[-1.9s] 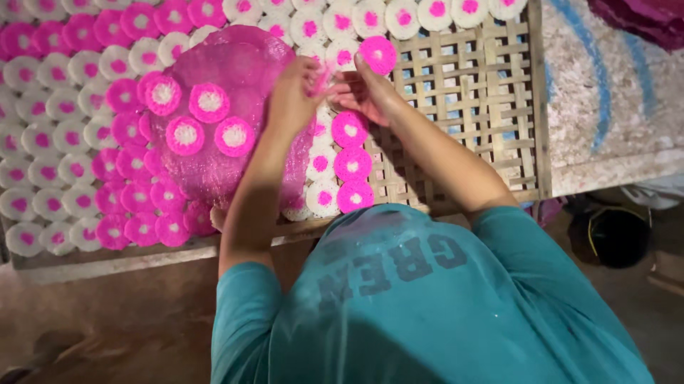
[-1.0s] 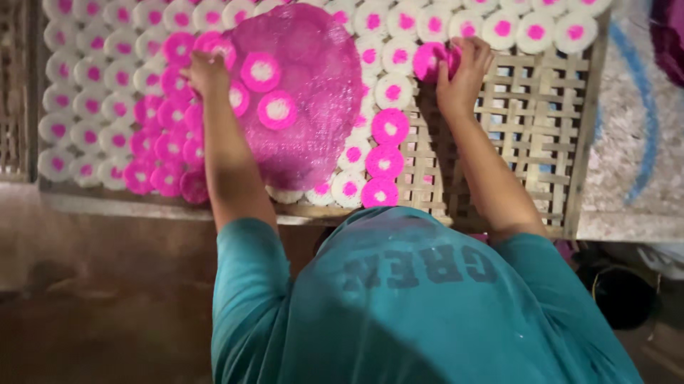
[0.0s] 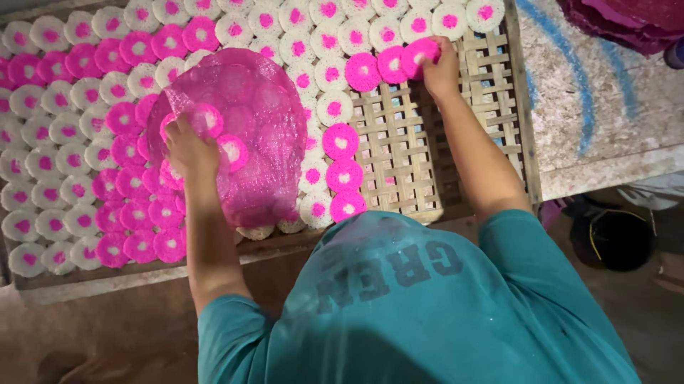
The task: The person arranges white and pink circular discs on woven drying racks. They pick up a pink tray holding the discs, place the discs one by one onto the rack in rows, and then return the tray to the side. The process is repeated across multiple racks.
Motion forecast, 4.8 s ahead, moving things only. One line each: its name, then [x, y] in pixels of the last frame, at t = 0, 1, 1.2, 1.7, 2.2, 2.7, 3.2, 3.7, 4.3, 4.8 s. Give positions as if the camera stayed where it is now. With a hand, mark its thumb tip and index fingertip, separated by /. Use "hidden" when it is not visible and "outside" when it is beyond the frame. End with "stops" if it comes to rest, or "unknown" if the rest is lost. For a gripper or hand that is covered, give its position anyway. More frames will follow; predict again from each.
translucent pink mesh sheet: [235, 137] [235, 137] [235, 137] [235, 137] [235, 137] [235, 137] [235, 137] [235, 137] [233, 116] outside
pink disc with white center: [204, 121] [323, 106] [418, 65] [471, 46] [457, 46] stops
pink disc with white center: [230, 153] [230, 153] [230, 153] [245, 134] [447, 62] [493, 38] stops
pink disc with white center: [174, 173] [174, 173] [174, 173] [174, 173] [174, 173] [188, 147] [330, 122] [365, 92] [347, 100] [347, 100]
left hand: [208, 138]/[183, 118] [326, 121]/[312, 102] [274, 126]/[254, 107] [248, 138]/[240, 129] [261, 117]/[235, 100] [189, 157]/[158, 146] [321, 133]/[302, 100] [296, 160]/[268, 133] [279, 132]/[274, 123] [329, 163]/[312, 147]
right hand: [424, 58]/[430, 41] [366, 94]/[344, 105] [424, 69]/[428, 51] [468, 52]/[490, 30] [455, 64]/[464, 56] [501, 29]/[516, 16] [341, 109]/[333, 104] [368, 90]/[366, 66] [308, 111]/[308, 110] outside

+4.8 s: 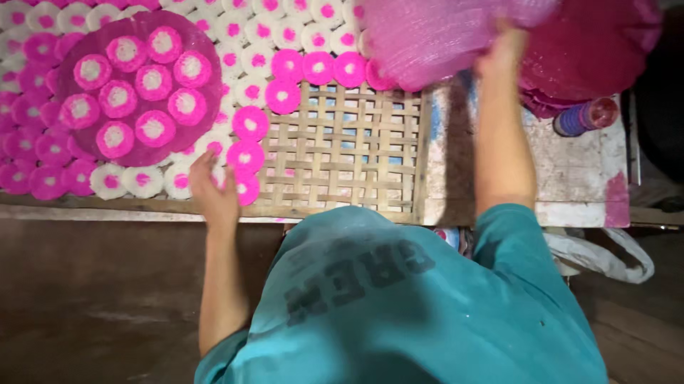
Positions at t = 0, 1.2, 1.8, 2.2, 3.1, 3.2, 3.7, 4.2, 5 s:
translucent pink mesh sheet: [449, 32] [429, 87] hidden hidden hidden hidden hidden hidden hidden
pink disc with white center: [187, 106] [211, 167] [210, 172] [196, 162] stops
pink disc with white center: [191, 69] [191, 69] [186, 106] [184, 113] [212, 192] [209, 186] stops
pink disc with white center: [155, 128] [155, 128] [155, 128] [155, 128] [124, 170] [166, 183] [217, 218] [207, 223] [207, 223]
pink disc with white center: [114, 139] [114, 139] [114, 139] [114, 139] [114, 139] [114, 139] [114, 139] [65, 178] [280, 124]
pink disc with white center: [164, 44] hidden hidden hidden hidden hidden hidden hidden [122, 87]
left hand: [232, 167]/[216, 149] [221, 164]/[213, 150] [154, 111]/[142, 105] [172, 122]/[164, 115] [124, 187]/[119, 182] [163, 200]/[156, 195] [96, 199]/[60, 184] [66, 183]/[36, 169] [142, 91]/[112, 71]
right hand: [494, 12]/[491, 5] [246, 150]/[239, 149] [240, 167]/[242, 143] [225, 155]/[224, 141] [221, 186]/[218, 169] [215, 191]/[213, 183] [234, 215]/[230, 197] [236, 205]/[221, 192] [289, 123]/[292, 107]

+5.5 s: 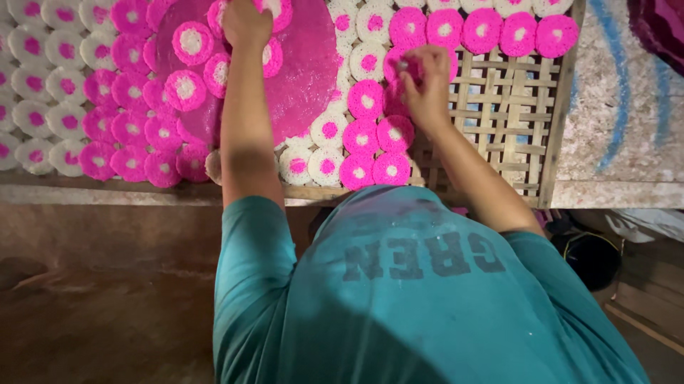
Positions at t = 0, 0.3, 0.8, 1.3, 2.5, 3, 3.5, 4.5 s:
pink disc with white center: [274, 11] [374, 67] [432, 116] [432, 143] stops
pink disc with white center: [269, 55] [269, 55] [250, 47] [345, 107] [425, 144] stops
pink disc with white center: [220, 74] [220, 74] [220, 74] [220, 74] [391, 163] [405, 173] [411, 149] [421, 179]
pink disc with white center: [185, 90] [185, 90] [185, 90] [185, 90] [185, 90] [146, 83] [158, 96] [435, 91]
left hand: [265, 12]/[250, 3] [351, 63]/[346, 47] [254, 58]/[235, 33] [340, 114]/[328, 101] [350, 160]/[345, 141] [169, 90]/[129, 78] [163, 102]/[138, 83] [290, 66]/[265, 42]
right hand: [407, 73]/[405, 59] [399, 72]/[385, 73] [427, 95]/[432, 81] [397, 116]/[381, 115] [407, 161]/[394, 157] [413, 171]/[416, 153] [401, 160]/[403, 144] [444, 98]/[446, 79]

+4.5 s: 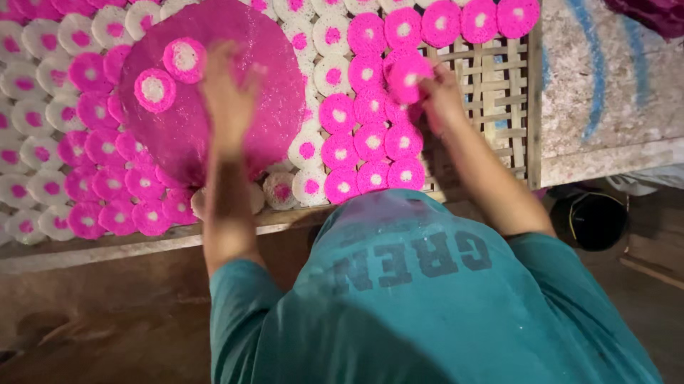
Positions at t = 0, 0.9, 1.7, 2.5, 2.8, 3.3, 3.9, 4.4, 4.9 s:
dark pink round sheet: [212, 91] [212, 91] [212, 91] [251, 69] [240, 79] [470, 35] outside hidden hidden
pink disc with white center: [408, 78] [435, 52] [435, 52] [435, 52] [435, 52] hidden hidden hidden hidden
pink disc with white center: [185, 59] [412, 69] [473, 47] [473, 47] [473, 47] hidden hidden hidden hidden
pink disc with white center: [155, 90] [155, 90] [338, 53] [538, 30] [526, 53] hidden hidden hidden hidden
left hand: [261, 73]/[233, 54] [262, 76]/[249, 54] [319, 85]/[315, 60] [307, 86]/[303, 80] [300, 93]/[294, 89] [461, 164]/[447, 137] [379, 224]/[373, 212] [309, 307]/[293, 298] [268, 334]/[246, 328]
right hand: [416, 82]/[415, 63] [416, 68]/[417, 47] [384, 75]/[371, 75] [520, 32]/[545, 5] [408, 79]/[405, 69] outside outside [365, 104]/[377, 79] [222, 112]/[216, 89]

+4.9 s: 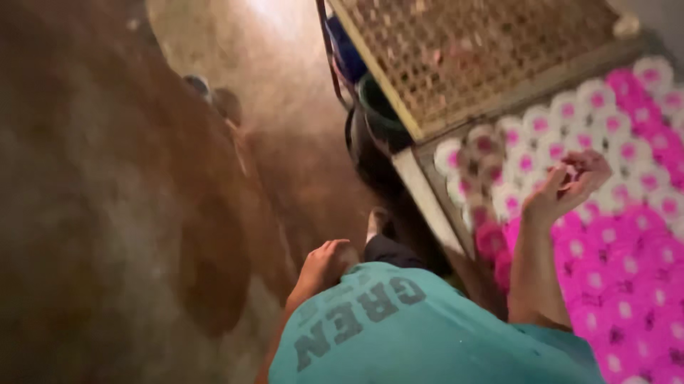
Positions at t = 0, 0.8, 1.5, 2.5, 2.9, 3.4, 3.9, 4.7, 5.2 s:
pink round mesh sheet: hidden hidden [516, 30] [411, 11] outside outside [312, 69] [368, 207] [465, 343]
white disc with pink center: hidden hidden [543, 50] [543, 50] outside [389, 39] [353, 101] [395, 260] outside
white disc with pink center: hidden hidden [535, 20] [535, 20] outside [384, 6] [340, 74] [404, 226] [493, 338]
white disc with pink center: hidden hidden outside outside outside outside [334, 36] [422, 205] [528, 335]
white disc with pink center: hidden hidden outside outside outside outside [374, 33] [401, 194] [501, 324]
white disc with pink center: hidden hidden [516, 65] [516, 65] [392, 5] [360, 43] [317, 101] [352, 248] outside
white disc with pink center: hidden hidden [508, 29] [508, 29] outside [349, 7] [300, 68] [362, 205] [461, 342]
white disc with pink center: hidden hidden [486, 1] [486, 1] outside outside [301, 41] [379, 181] [474, 307]
white disc with pink center: hidden hidden hidden [371, 8] outside outside [260, 49] [331, 178] [431, 322]
white disc with pink center: hidden hidden [490, 56] [490, 56] [362, 5] [332, 29] [279, 87] [326, 213] [428, 366]
left hand: [347, 262]/[347, 242] [324, 150]/[326, 133] [285, 66]/[286, 47] outside outside outside [328, 2]/[334, 1] [436, 161]/[441, 159] [519, 266]/[519, 263]
right hand: [568, 165]/[579, 156] [412, 84]/[408, 81] [467, 11]/[477, 9] outside [400, 16]/[412, 19] [361, 62]/[374, 54] [321, 117]/[336, 110] [349, 275]/[372, 280] outside

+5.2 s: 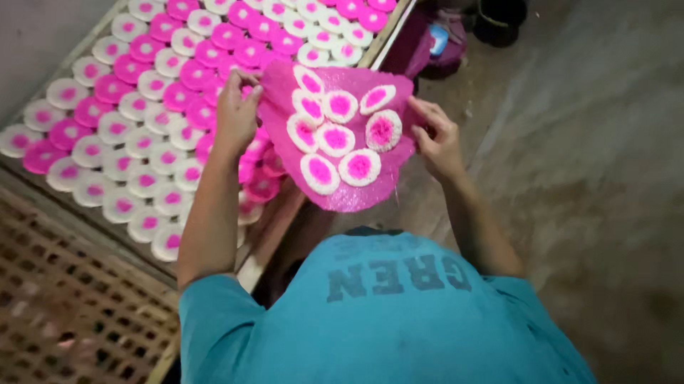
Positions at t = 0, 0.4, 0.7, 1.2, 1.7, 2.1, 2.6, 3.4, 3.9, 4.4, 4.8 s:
pink round mesh sheet: [337, 133] [371, 25] [388, 17] outside stops
white disc with pink center: [377, 98] [404, 6] [417, 20] [416, 7] outside outside stops
white disc with pink center: [339, 106] [364, 10] [381, 10] [378, 22] [386, 15] outside outside outside stops
white disc with pink center: [309, 81] outside outside outside outside outside outside outside outside stops
white disc with pink center: [308, 106] outside outside outside outside outside outside [337, 41] outside outside outside
white disc with pink center: [383, 129] [426, 23] [438, 18] outside outside outside outside outside outside [431, 16] outside
white disc with pink center: [335, 139] [367, 36] [380, 25] [389, 9] outside stops
white disc with pink center: [303, 132] [335, 32] [345, 13] outside stops
white disc with pink center: [320, 173] [363, 58] [373, 39] [387, 5] stops
white disc with pink center: [359, 166] [407, 47] [422, 18] outside stops
left hand: [261, 98]/[258, 98] [276, 4]/outside [343, 13]/outside [373, 28]/[360, 22] [379, 26]/[366, 19] outside [342, 26]/[328, 26] [316, 59]/[301, 59] [368, 25]/[363, 27] [399, 89]/[387, 72] [410, 75]/[391, 70]
right hand: [416, 138]/[411, 111] [443, 48]/[439, 21] [452, 42]/[444, 28] [423, 14]/[419, 11] outside outside outside outside outside outside outside

